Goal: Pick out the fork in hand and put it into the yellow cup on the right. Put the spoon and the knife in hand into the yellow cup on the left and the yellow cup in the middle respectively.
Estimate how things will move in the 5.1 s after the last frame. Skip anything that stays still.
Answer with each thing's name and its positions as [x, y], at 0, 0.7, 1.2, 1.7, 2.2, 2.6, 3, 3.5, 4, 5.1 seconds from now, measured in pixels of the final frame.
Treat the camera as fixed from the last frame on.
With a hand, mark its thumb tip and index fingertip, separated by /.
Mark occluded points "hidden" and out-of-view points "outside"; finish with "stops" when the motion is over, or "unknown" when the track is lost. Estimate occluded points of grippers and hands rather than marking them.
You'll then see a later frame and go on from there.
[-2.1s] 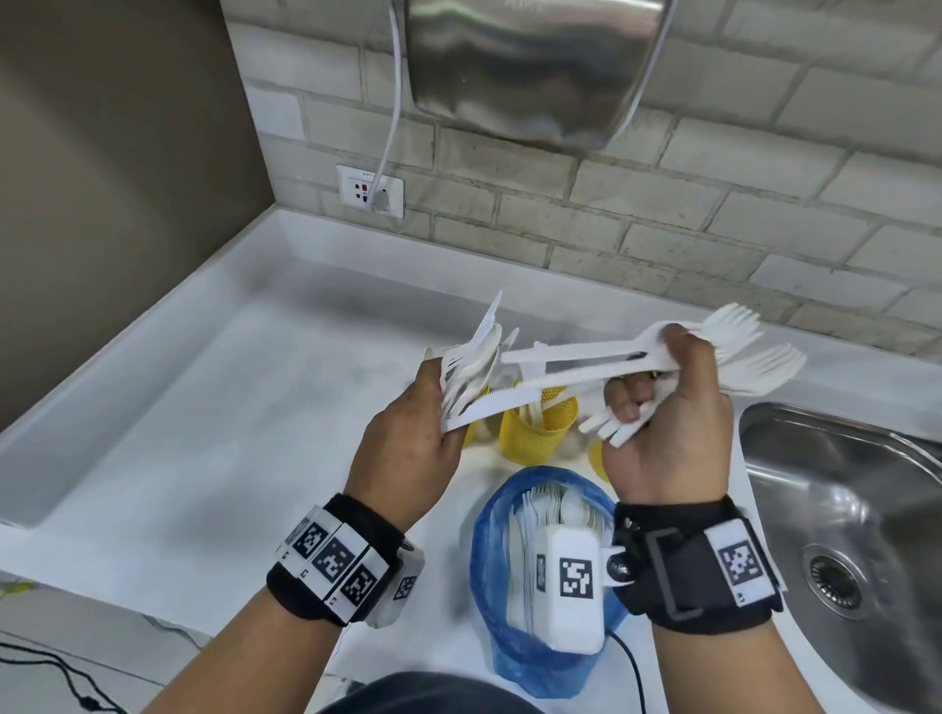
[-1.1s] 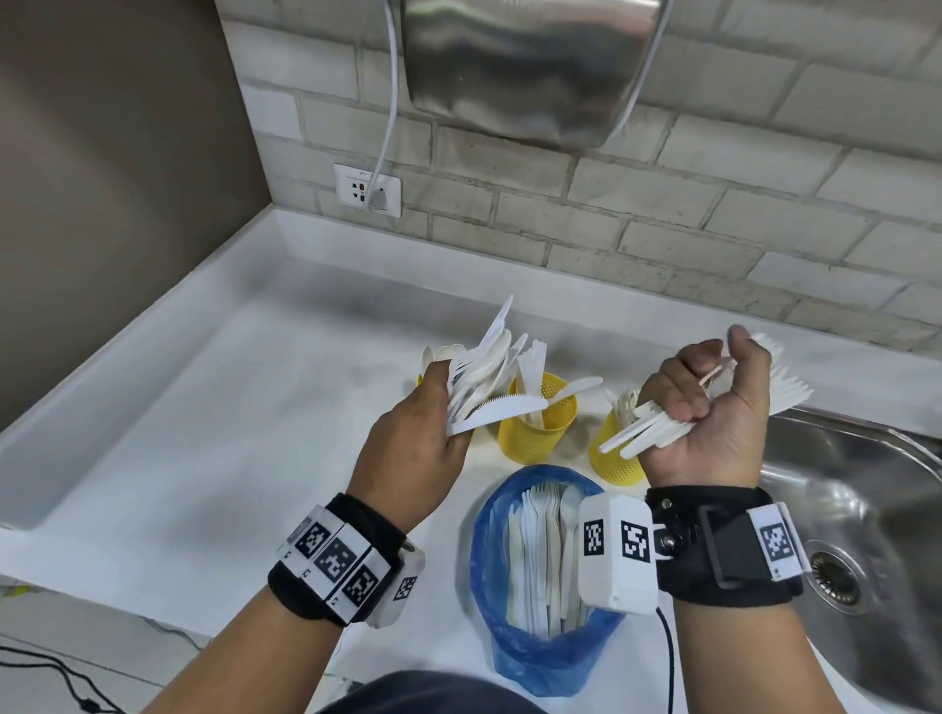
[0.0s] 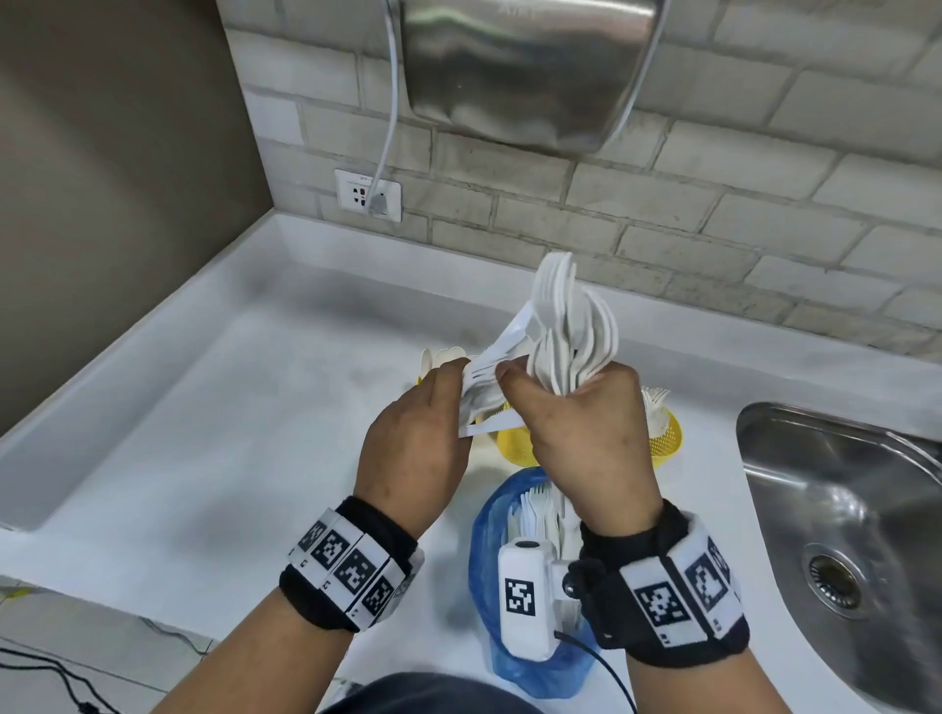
bunch of white plastic forks: hidden [766, 340] [669, 360] hidden hidden hidden hidden hidden outside [927, 415]
bunch of white plastic spoons: [480, 386] [430, 372] [425, 379] [454, 409] [526, 423] [596, 434] [599, 425] [589, 437] [586, 422] [573, 413]
bunch of white plastic knives: [497, 353] [440, 369] [458, 356] [494, 387] [566, 402] [638, 409] [629, 396] [579, 417] [570, 407] [559, 401]
left hand: [455, 427]/[466, 371] [440, 397]/[423, 400] [454, 405]/[441, 438] [486, 451]/[473, 476] [554, 463]/[566, 464] [627, 476]/[637, 471] [634, 448]/[637, 488] [619, 432]/[620, 460] [622, 416]/[641, 414] [598, 401]/[606, 430]
right hand: [509, 366]/[547, 410] [668, 318]/[686, 338] [565, 348]/[572, 354] [565, 355]/[563, 357] [582, 416]/[597, 444] [641, 424]/[658, 444] [711, 395]/[718, 423] [714, 371]/[714, 387] [643, 404]/[645, 407] [713, 396]/[726, 430]

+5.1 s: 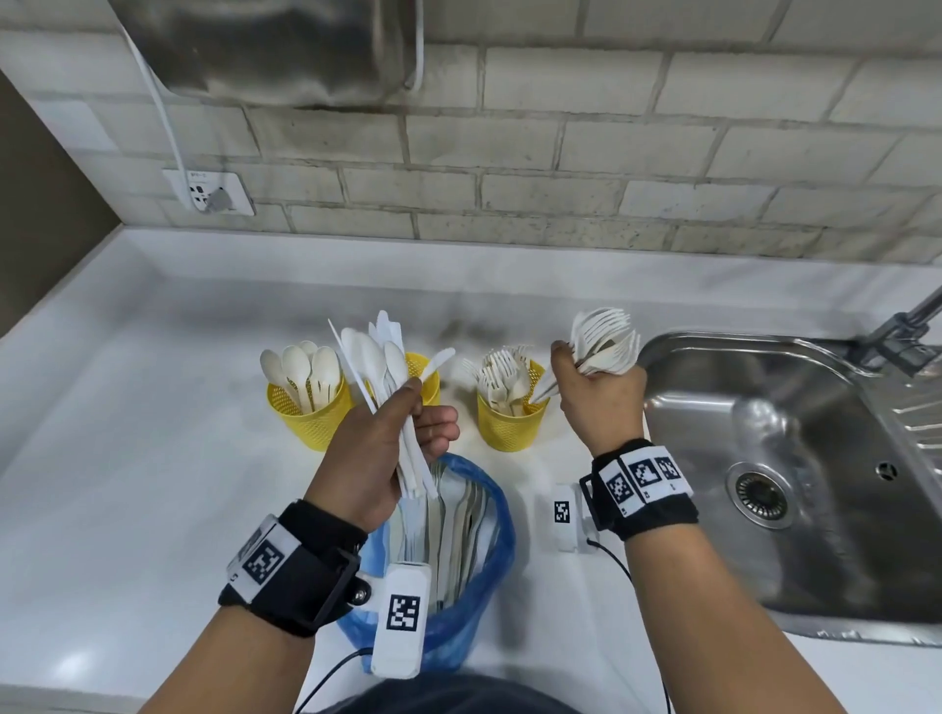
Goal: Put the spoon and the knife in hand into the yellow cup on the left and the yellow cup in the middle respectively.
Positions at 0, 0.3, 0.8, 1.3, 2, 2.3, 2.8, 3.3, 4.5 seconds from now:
bunch of white plastic forks: [598, 350] [565, 351] [533, 367] [509, 372] stops
bunch of white plastic spoons: [387, 395] [386, 391] [387, 392] [414, 387] [437, 399] [454, 405] [460, 406] [466, 408] [486, 394]
bunch of white plastic knives: [368, 386] [367, 383] [369, 384] [423, 329] [458, 337] [496, 330] [593, 315] [562, 343] [669, 297]
left hand: [416, 377]/[424, 407] [416, 379]/[426, 407] [418, 379]/[426, 408] [445, 387]/[467, 395] [472, 411]/[501, 404] [479, 428]/[507, 409] [486, 432]/[515, 419] [493, 433]/[522, 425] [499, 419]/[530, 412]
right hand: [561, 344]/[579, 378] [538, 356]/[551, 373] [521, 378]/[535, 364] [511, 362]/[519, 328] [480, 313]/[471, 311] [523, 271]/[522, 279] [568, 257]/[557, 269] [510, 323]/[513, 328] [747, 242]/[695, 259]

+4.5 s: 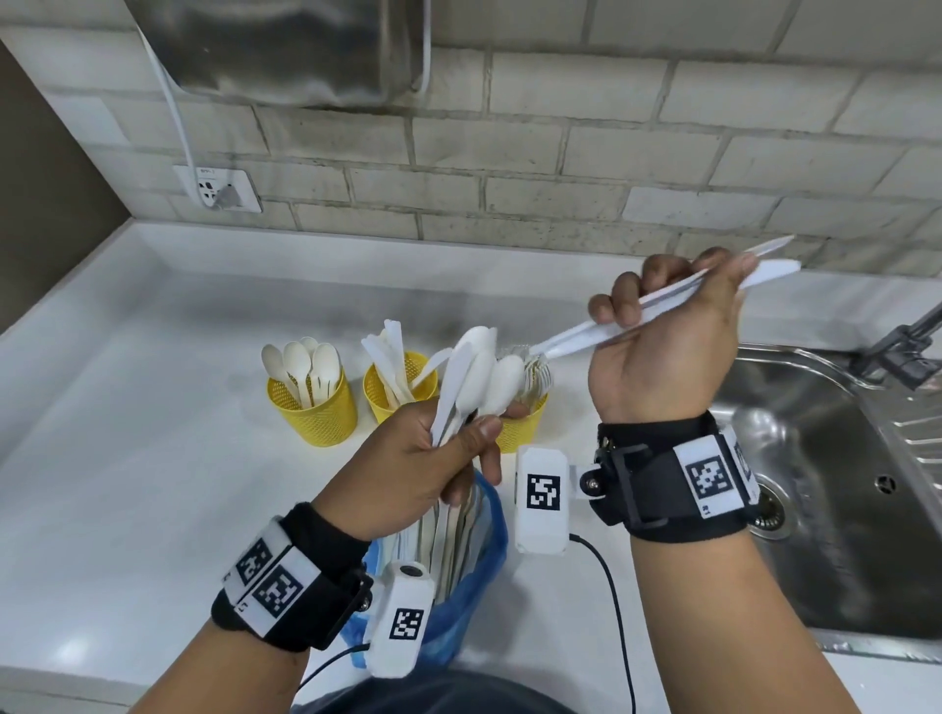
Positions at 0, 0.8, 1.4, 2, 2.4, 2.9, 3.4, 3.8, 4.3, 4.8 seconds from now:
bunch of white plastic spoons: [480, 393] [453, 354] [467, 362] [471, 382] [472, 387] [479, 392] [445, 371] [440, 369] [428, 380] [428, 373]
bunch of white plastic knives: [662, 302] [591, 328] [636, 333] [584, 316] [574, 318] [606, 331] [673, 368] [642, 331] [539, 365] [547, 365]
left hand: [492, 418]/[523, 412] [430, 399]/[453, 363] [425, 399]/[446, 341] [415, 402]/[444, 323] [414, 409]/[442, 327] [427, 412]/[459, 332] [456, 391]/[470, 383] [443, 373]/[460, 414] [400, 355]/[470, 424] [395, 345]/[476, 404]
right hand: [741, 250]/[688, 265] [520, 311]/[522, 317] [638, 278]/[614, 308] [525, 310]/[535, 337] [526, 326]/[533, 360] [546, 314]/[548, 343] [697, 316]/[663, 314] [594, 292]/[577, 344] [481, 363]/[480, 367] [489, 359]/[485, 365]

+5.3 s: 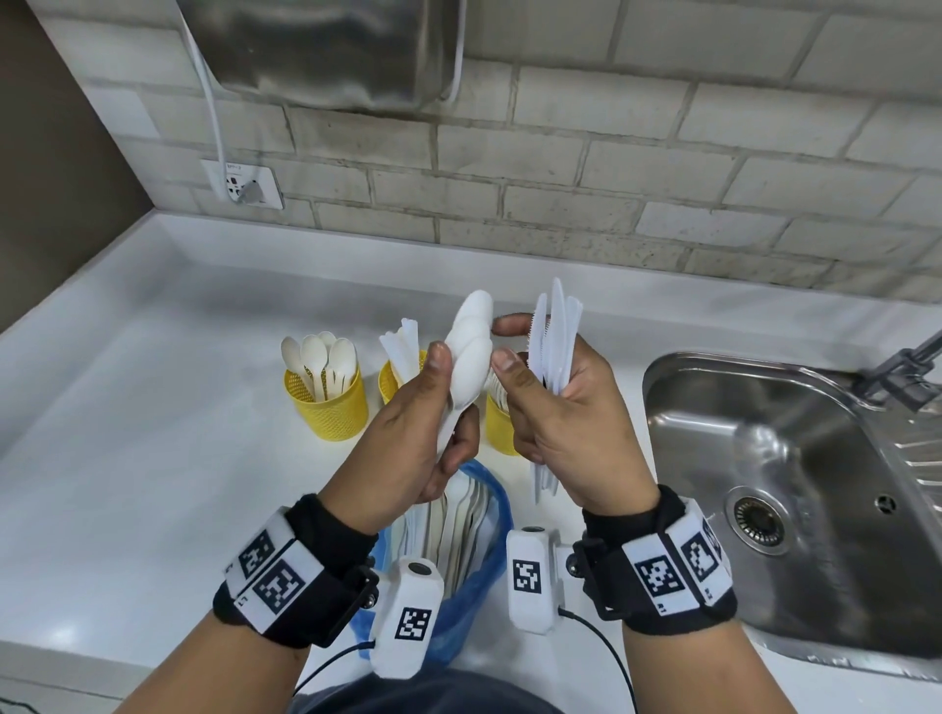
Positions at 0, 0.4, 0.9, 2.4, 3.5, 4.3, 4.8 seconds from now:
bunch of white plastic spoons: [465, 368] [476, 361] [493, 357] [291, 327] [336, 362] [321, 360] [321, 360]
bunch of white plastic knives: [552, 365] [549, 361] [543, 362] [478, 297] [406, 357] stops
yellow mesh cup: [393, 384] [393, 384] [393, 384] [393, 384] [393, 384] [401, 402] [400, 406]
left hand: [444, 344]/[462, 450] [469, 349]/[489, 432] [492, 392]/[491, 407] [298, 344]/[298, 335] [322, 371]/[329, 337] [320, 422]/[326, 409] [324, 411]/[332, 399]
right hand: [501, 350]/[498, 339] [504, 347]/[498, 372] [492, 353]/[500, 380] [429, 261]/[436, 306] [391, 334]/[400, 313] [419, 422]/[417, 431] [409, 420]/[407, 429]

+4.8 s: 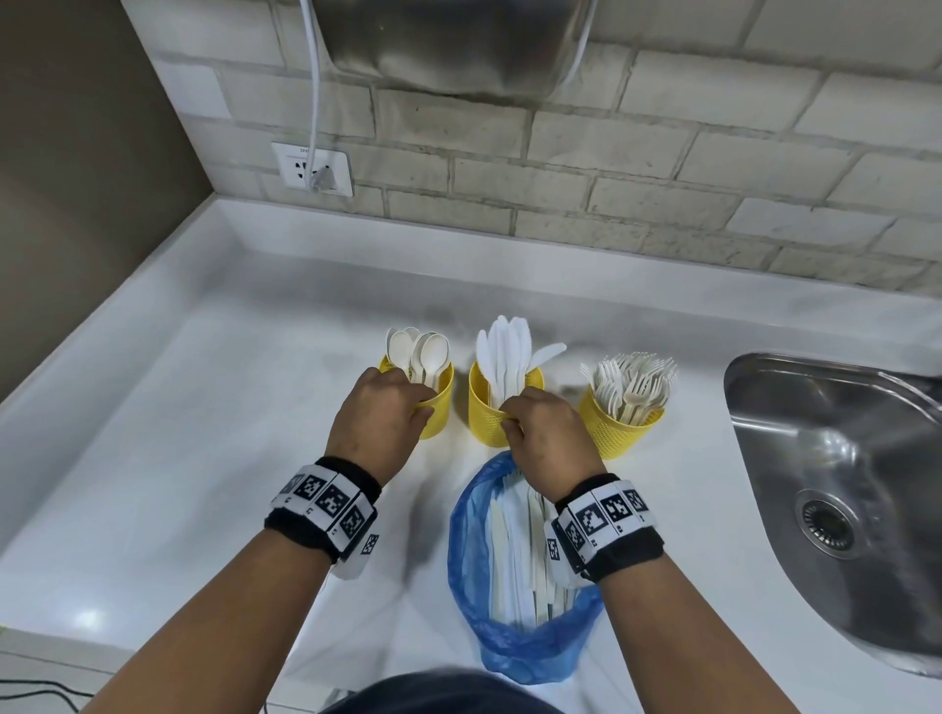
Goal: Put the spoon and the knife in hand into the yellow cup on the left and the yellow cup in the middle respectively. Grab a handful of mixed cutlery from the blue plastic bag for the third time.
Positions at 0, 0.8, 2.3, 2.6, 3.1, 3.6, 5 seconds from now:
handful of mixed white cutlery: [523, 556] [523, 556] [524, 511] [522, 509] [527, 512] [535, 513] [518, 508]
left hand: [423, 413]/[430, 400] [488, 466]/[478, 461] [530, 559]/[506, 580] [538, 547]/[519, 562] [531, 531]/[522, 536] [553, 559]/[544, 513] [525, 545]/[498, 521]
right hand: [511, 423]/[509, 433] [536, 454]/[525, 447] [556, 571]/[571, 534] [550, 546]/[580, 489] [567, 552]/[583, 511] [569, 541]/[561, 537] [571, 552]/[592, 570]

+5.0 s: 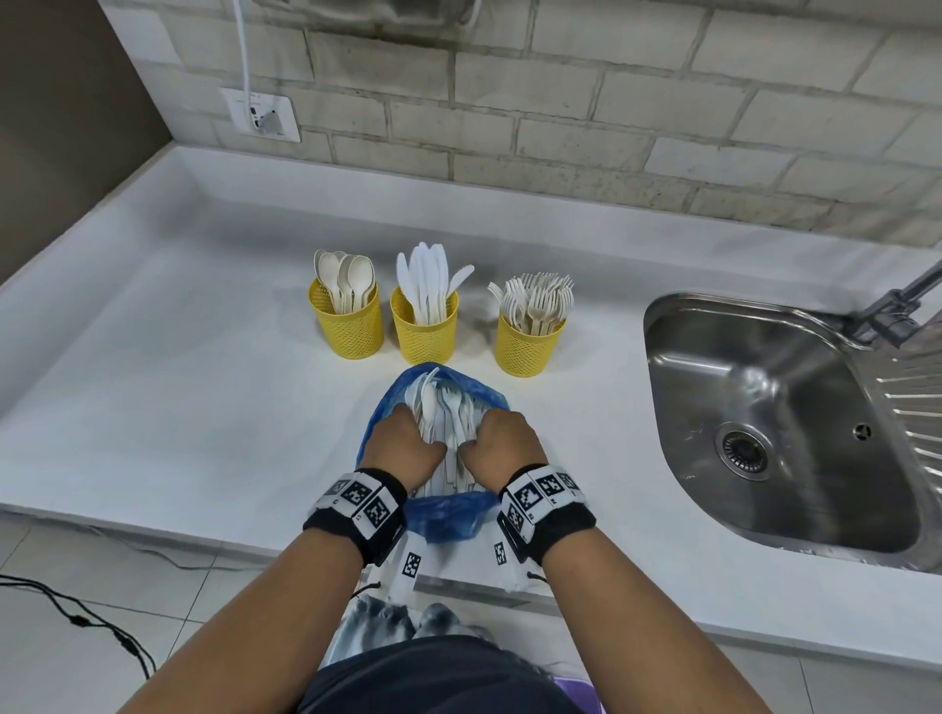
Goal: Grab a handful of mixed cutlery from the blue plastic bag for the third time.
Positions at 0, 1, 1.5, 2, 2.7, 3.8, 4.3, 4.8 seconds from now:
handful of mixed white cutlery: [443, 420] [456, 423] [451, 427] [449, 429] [439, 428] [452, 379] [506, 380] [479, 347]
left hand: [437, 441]/[418, 425] [450, 453]/[432, 435] [452, 456]/[436, 445] [456, 457]/[443, 445] [460, 449]/[450, 435] [498, 386]/[491, 388] [553, 417]/[529, 394] [511, 365]/[523, 360]
right hand: [472, 443]/[484, 452] [475, 450]/[484, 450] [474, 450]/[486, 448] [474, 448]/[484, 447] [484, 455]/[486, 448] [448, 462]/[459, 411] [456, 417]/[464, 409] [450, 430]/[436, 385]

